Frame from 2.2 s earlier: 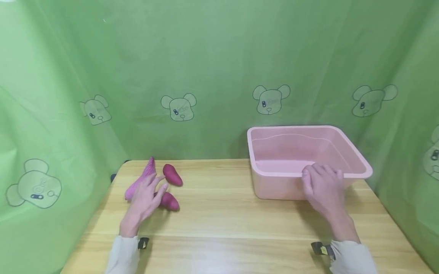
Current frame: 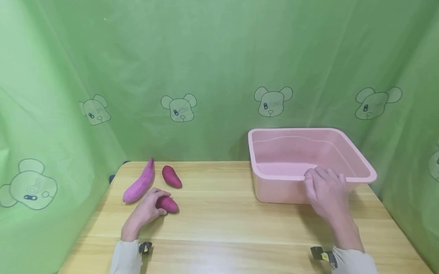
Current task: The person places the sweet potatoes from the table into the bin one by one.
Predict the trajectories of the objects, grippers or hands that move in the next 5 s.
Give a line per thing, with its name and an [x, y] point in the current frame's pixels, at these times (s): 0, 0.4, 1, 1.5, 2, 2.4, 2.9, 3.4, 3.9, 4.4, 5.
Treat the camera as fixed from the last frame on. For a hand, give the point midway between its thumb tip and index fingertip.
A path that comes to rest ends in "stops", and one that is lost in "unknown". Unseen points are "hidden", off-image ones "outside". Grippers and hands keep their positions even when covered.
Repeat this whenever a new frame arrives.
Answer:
plump dark purple sweet potato: [167, 204] [165, 203] [164, 202] [165, 199] [163, 195] [163, 193] [163, 191] [162, 188] [161, 186] stops
left hand: [180, 202] [179, 201] [179, 201] [180, 197] [179, 193] [179, 191] [179, 188] [178, 186] [177, 184] [176, 182] [177, 179]

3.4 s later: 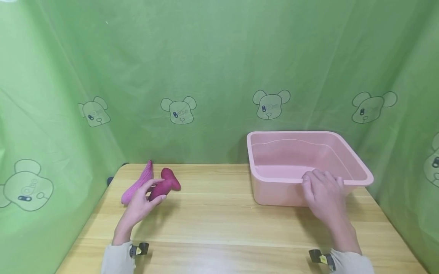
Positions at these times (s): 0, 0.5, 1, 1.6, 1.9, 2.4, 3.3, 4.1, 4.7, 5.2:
plump dark purple sweet potato: [160, 190] [160, 188] [159, 187] [160, 184] [160, 182] [159, 181] [162, 177] [170, 175] [175, 173] [179, 172]
left hand: [176, 188] [176, 186] [175, 183] [176, 181] [175, 179] [175, 178] [178, 173] [186, 172] [191, 170] [194, 170]

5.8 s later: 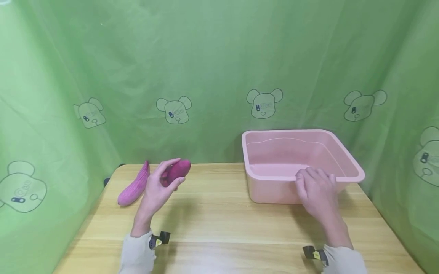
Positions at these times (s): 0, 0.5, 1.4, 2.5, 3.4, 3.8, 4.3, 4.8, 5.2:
plump dark purple sweet potato: [178, 171] [180, 171] [189, 168] [203, 166] [214, 166] [219, 166] [223, 166] [227, 165] [231, 166]
left hand: [193, 169] [196, 168] [203, 166] [218, 163] [230, 163] [234, 163] [238, 163] [242, 163] [246, 164]

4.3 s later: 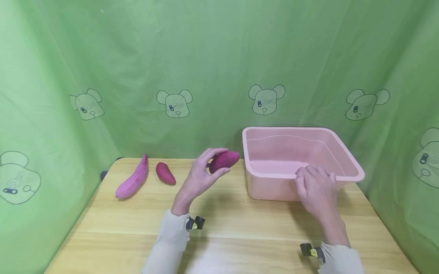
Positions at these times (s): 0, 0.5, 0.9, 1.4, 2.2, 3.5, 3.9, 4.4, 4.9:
plump dark purple sweet potato: [224, 162] [228, 161] [231, 162] [238, 162] [251, 161] [270, 152] [278, 149] [280, 146] [281, 153]
left hand: [239, 159] [243, 160] [247, 160] [253, 160] [265, 160] [284, 150] [290, 148] [291, 146] [291, 153]

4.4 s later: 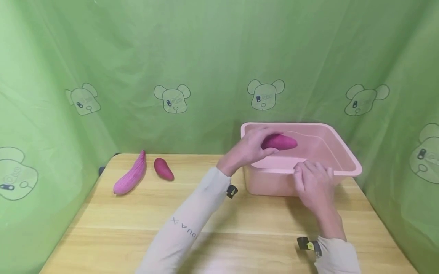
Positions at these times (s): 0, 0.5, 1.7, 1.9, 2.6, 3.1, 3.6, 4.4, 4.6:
plump dark purple sweet potato: [279, 142] [280, 149] [277, 154] [269, 166] stops
left hand: [290, 142] [290, 149] [285, 154] [285, 154] [280, 154] [277, 154] [268, 153] [248, 155] [245, 155]

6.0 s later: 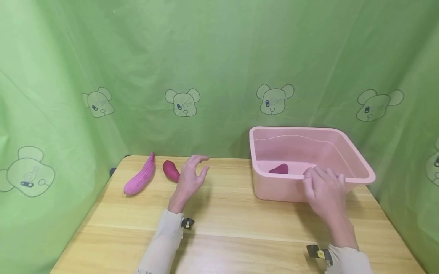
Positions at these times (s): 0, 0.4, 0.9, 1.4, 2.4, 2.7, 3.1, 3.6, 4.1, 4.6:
left hand: [219, 163] [213, 165] [205, 165] [198, 164] [189, 164] [188, 163] [187, 164] stops

